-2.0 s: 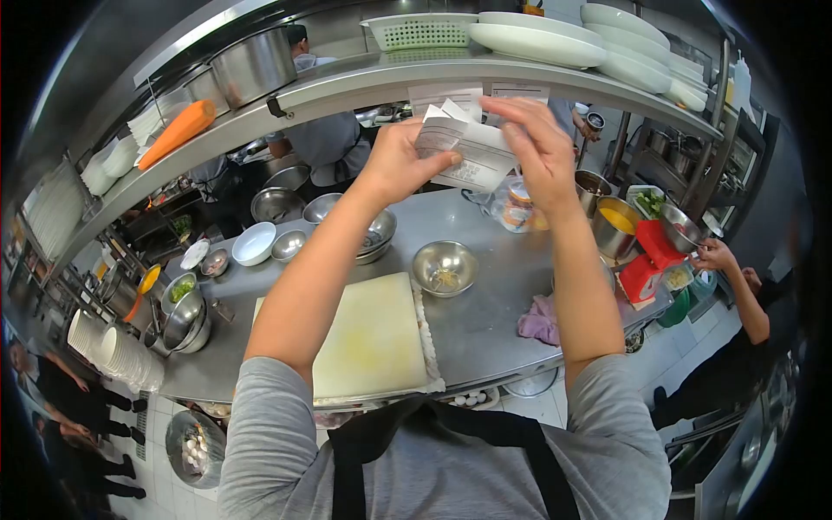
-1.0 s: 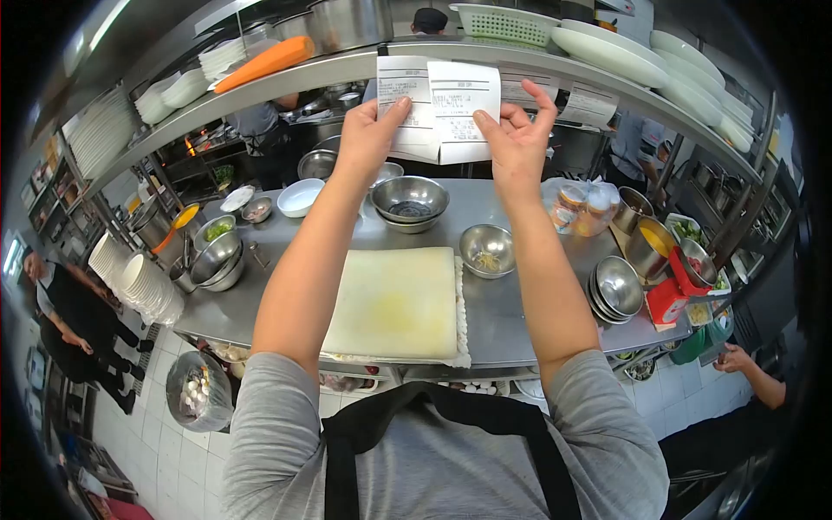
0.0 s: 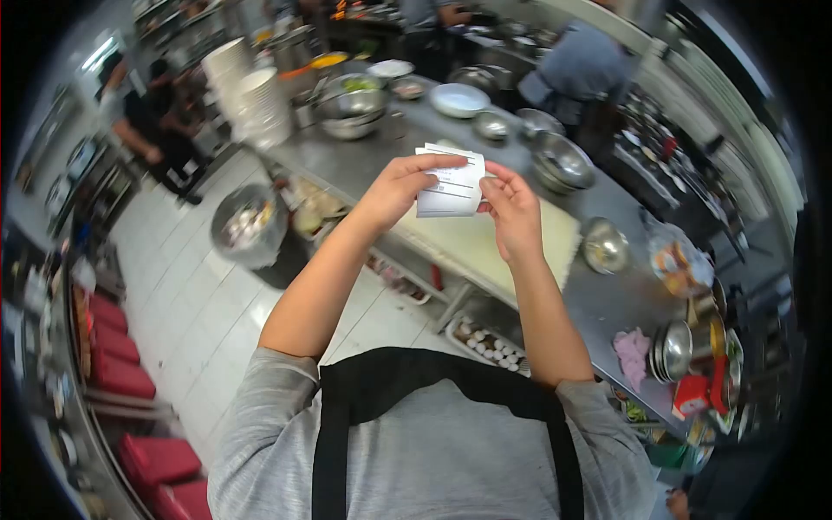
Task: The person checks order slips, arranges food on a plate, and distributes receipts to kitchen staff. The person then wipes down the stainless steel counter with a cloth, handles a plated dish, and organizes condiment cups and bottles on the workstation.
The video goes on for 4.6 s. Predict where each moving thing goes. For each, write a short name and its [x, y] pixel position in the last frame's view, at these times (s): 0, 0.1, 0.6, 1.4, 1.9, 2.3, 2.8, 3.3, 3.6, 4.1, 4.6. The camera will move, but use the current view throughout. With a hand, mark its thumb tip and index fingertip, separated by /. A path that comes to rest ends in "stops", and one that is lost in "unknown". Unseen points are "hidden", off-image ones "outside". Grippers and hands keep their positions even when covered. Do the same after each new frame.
bunch of white order slips: [450, 183] [368, 201] [145, 285] [96, 233] [106, 168] [131, 120] [150, 89] [219, 16] [220, 13] hidden hidden
left hand: [430, 181]/[458, 156] [349, 204]/[357, 157] [125, 299]/[120, 276] [88, 238]/[88, 229] [104, 168]/[105, 166] [125, 121]/[124, 121] [138, 99]/[137, 96] [155, 96]/[154, 91] [167, 88]/[166, 85] [176, 176]/[174, 178] [200, 210]/[201, 217]
right hand: [482, 182]/[483, 168] [400, 188]/[403, 173] [162, 260]/[165, 250] [99, 228]/[99, 220] [107, 165]/[108, 154] [137, 121]/[138, 117] [154, 83]/[153, 82] [216, 22]/[218, 22] [218, 17]/[219, 19] [169, 107]/[170, 106] [152, 176]/[150, 179]

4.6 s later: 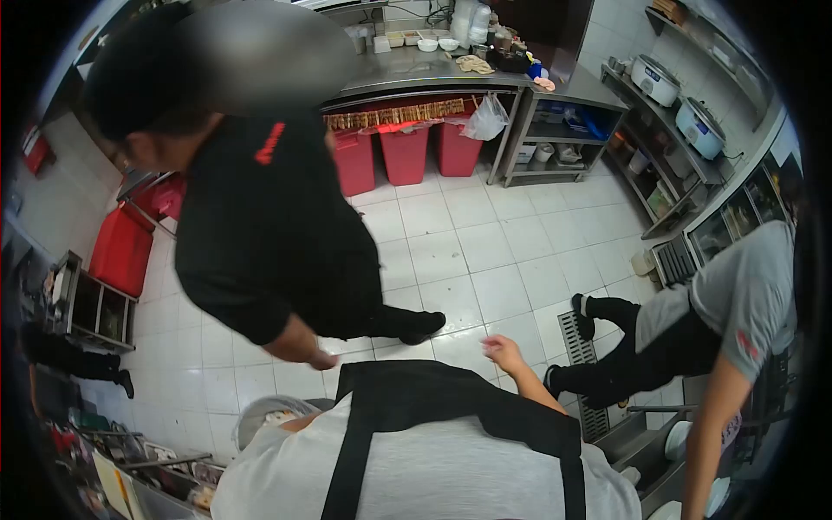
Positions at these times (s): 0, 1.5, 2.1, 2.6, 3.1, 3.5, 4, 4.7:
beige wiping cloth: [473, 62] [473, 62] [493, 72] [395, 81] [412, 70] [293, 113] [429, 74] [429, 74]
small wooden clothespin: hidden [552, 63] [555, 71] [571, 77] [538, 41] [509, 28] [439, 52] [429, 57]
left hand: [325, 416]/[325, 409] [465, 61]/[465, 53] [498, 66]/[494, 58] [393, 73]/[392, 72] [424, 55]/[418, 49] [296, 103]/[294, 106] [378, 51]/[369, 41] [253, 80]/[244, 78]
right hand: [484, 349]/[481, 341] [551, 112]/[553, 114] [553, 82]/[557, 80] [575, 87]/[575, 86] [544, 50]/[545, 49] [514, 36]/[515, 34] [445, 58]/[443, 58] [432, 60]/[430, 59]

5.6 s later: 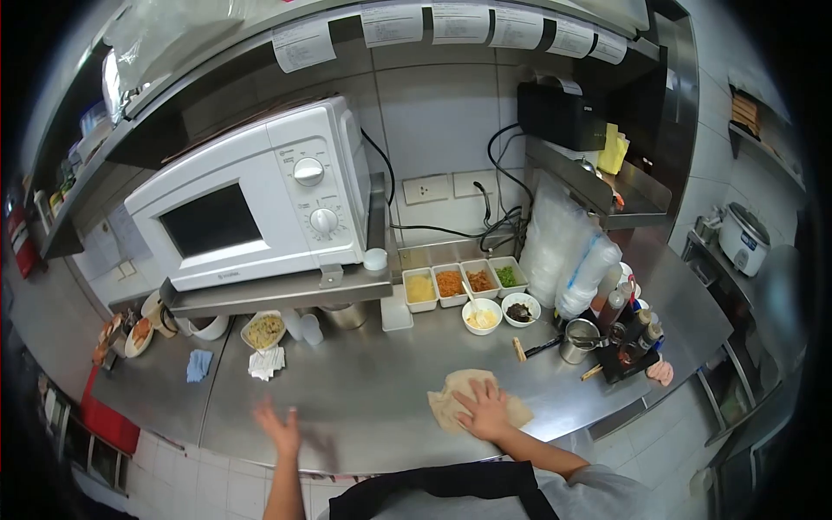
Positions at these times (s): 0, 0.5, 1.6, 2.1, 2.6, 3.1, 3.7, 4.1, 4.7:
beige wiping cloth: [476, 402] [442, 422] [431, 404] [427, 419] [519, 404] stops
white printed order slip: hidden hidden hidden hidden hidden hidden [410, 384] [226, 68] [238, 74]
white printed receipt slips: [568, 86] [568, 86] [568, 86] [568, 86] [568, 86] [565, 77] [354, 375] [242, 410] [209, 434]
left hand: [294, 412]/[267, 395] [431, 420]/[457, 410] [404, 417]/[417, 410] [425, 413]/[437, 406] [514, 389]/[516, 378] [422, 458]/[418, 445] [348, 376]/[376, 341] [238, 407]/[248, 389] [205, 433]/[218, 422]
right hand: [461, 414]/[465, 391] [458, 451]/[452, 436] [436, 431]/[426, 415] [454, 433]/[451, 407] [590, 91]/[587, 86] [571, 75]/[565, 64] [488, 376]/[443, 394] [250, 76]/[234, 65] [257, 52]/[249, 42]

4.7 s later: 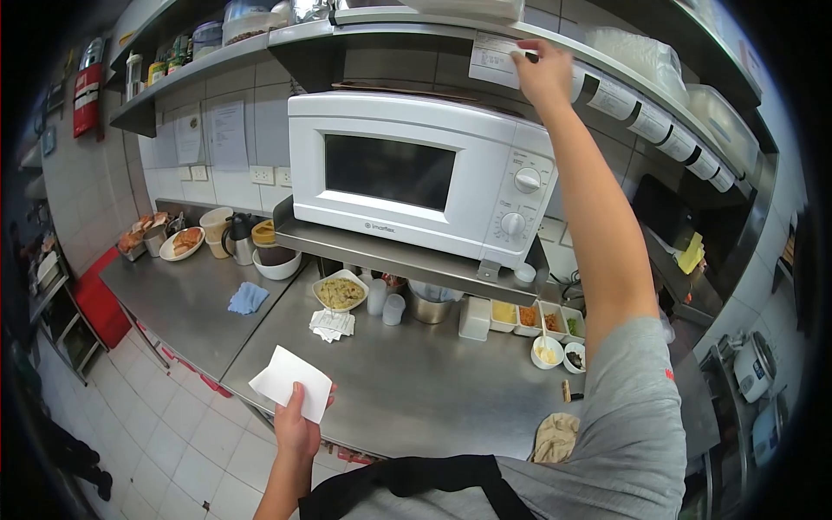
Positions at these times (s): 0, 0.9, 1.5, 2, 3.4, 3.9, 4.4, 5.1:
white printed order slip: [495, 61] [519, 63] [537, 66] hidden hidden hidden hidden hidden
white printed receipt slips: [293, 382] [294, 399] [365, 438] [358, 492] hidden hidden hidden hidden
left hand: [293, 382]/[308, 373] [299, 400]/[312, 392] [368, 467]/[359, 463] [368, 516]/[359, 502] unknown
right hand: [532, 60]/[527, 46] [538, 79]/[525, 53] [380, 479]/[376, 419] [370, 482]/[347, 486] unknown

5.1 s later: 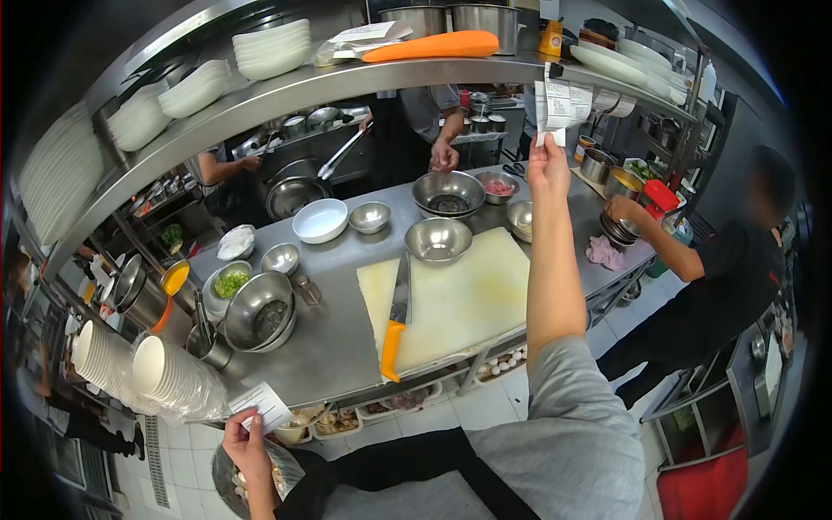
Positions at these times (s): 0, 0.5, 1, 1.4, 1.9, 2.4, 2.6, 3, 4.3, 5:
white printed order slip: [551, 112] [542, 94] hidden hidden hidden hidden hidden hidden hidden hidden
white printed receipt slips: [260, 408] [266, 419] [178, 454] outside outside hidden [34, 347] [36, 310] hidden hidden
left hand: [257, 417]/[252, 412] [261, 430]/[257, 421] [149, 470]/[161, 438] outside outside unknown
right hand: [548, 137]/[552, 135] [547, 115]/[550, 113] [347, 381]/[340, 381] outside unknown

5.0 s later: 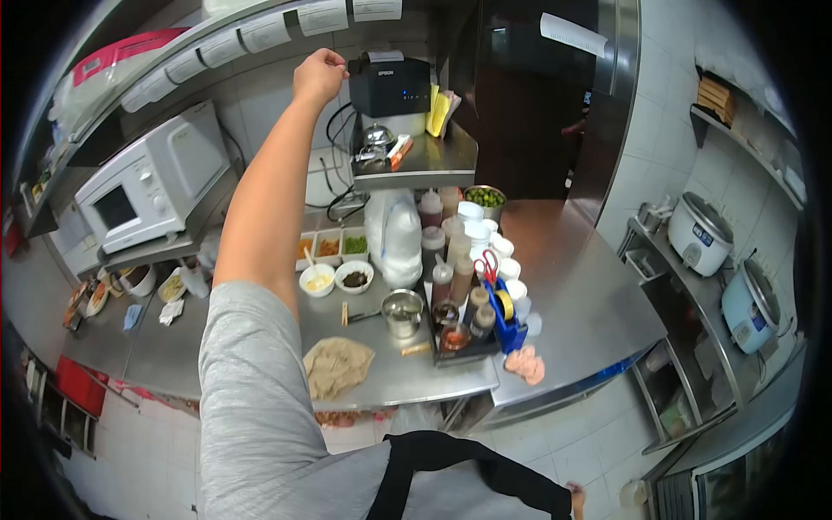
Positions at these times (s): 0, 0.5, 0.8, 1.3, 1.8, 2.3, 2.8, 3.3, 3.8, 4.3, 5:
white printed order slip: hidden hidden hidden hidden hidden [112, 294] [111, 124] [122, 113] [120, 117] hidden hidden
white printed receipt slip: [385, 56] [386, 46] [311, 69] [306, 376] [164, 425] [113, 340] [103, 405] [104, 392] [73, 353] [166, 365] [214, 378]
left hand: [344, 64]/[341, 66] [370, 46]/[360, 35] [297, 85]/[290, 68] [271, 390]/[287, 351] [129, 388]/[181, 381] [112, 333]/[115, 324] [106, 416]/[103, 410] [104, 398]/[105, 391] [83, 365]/[73, 346] [165, 371]/[167, 357] [210, 365]/[212, 365]
right hand: [565, 487]/[570, 479] [527, 501]/[530, 496] [556, 401]/[559, 396] [311, 394]/[298, 349] [186, 434]/[186, 426] [113, 279]/[106, 281] [118, 127]/[116, 119] [128, 115]/[125, 104] [120, 119]/[128, 102] [296, 363]/[298, 362] [371, 517]/outside

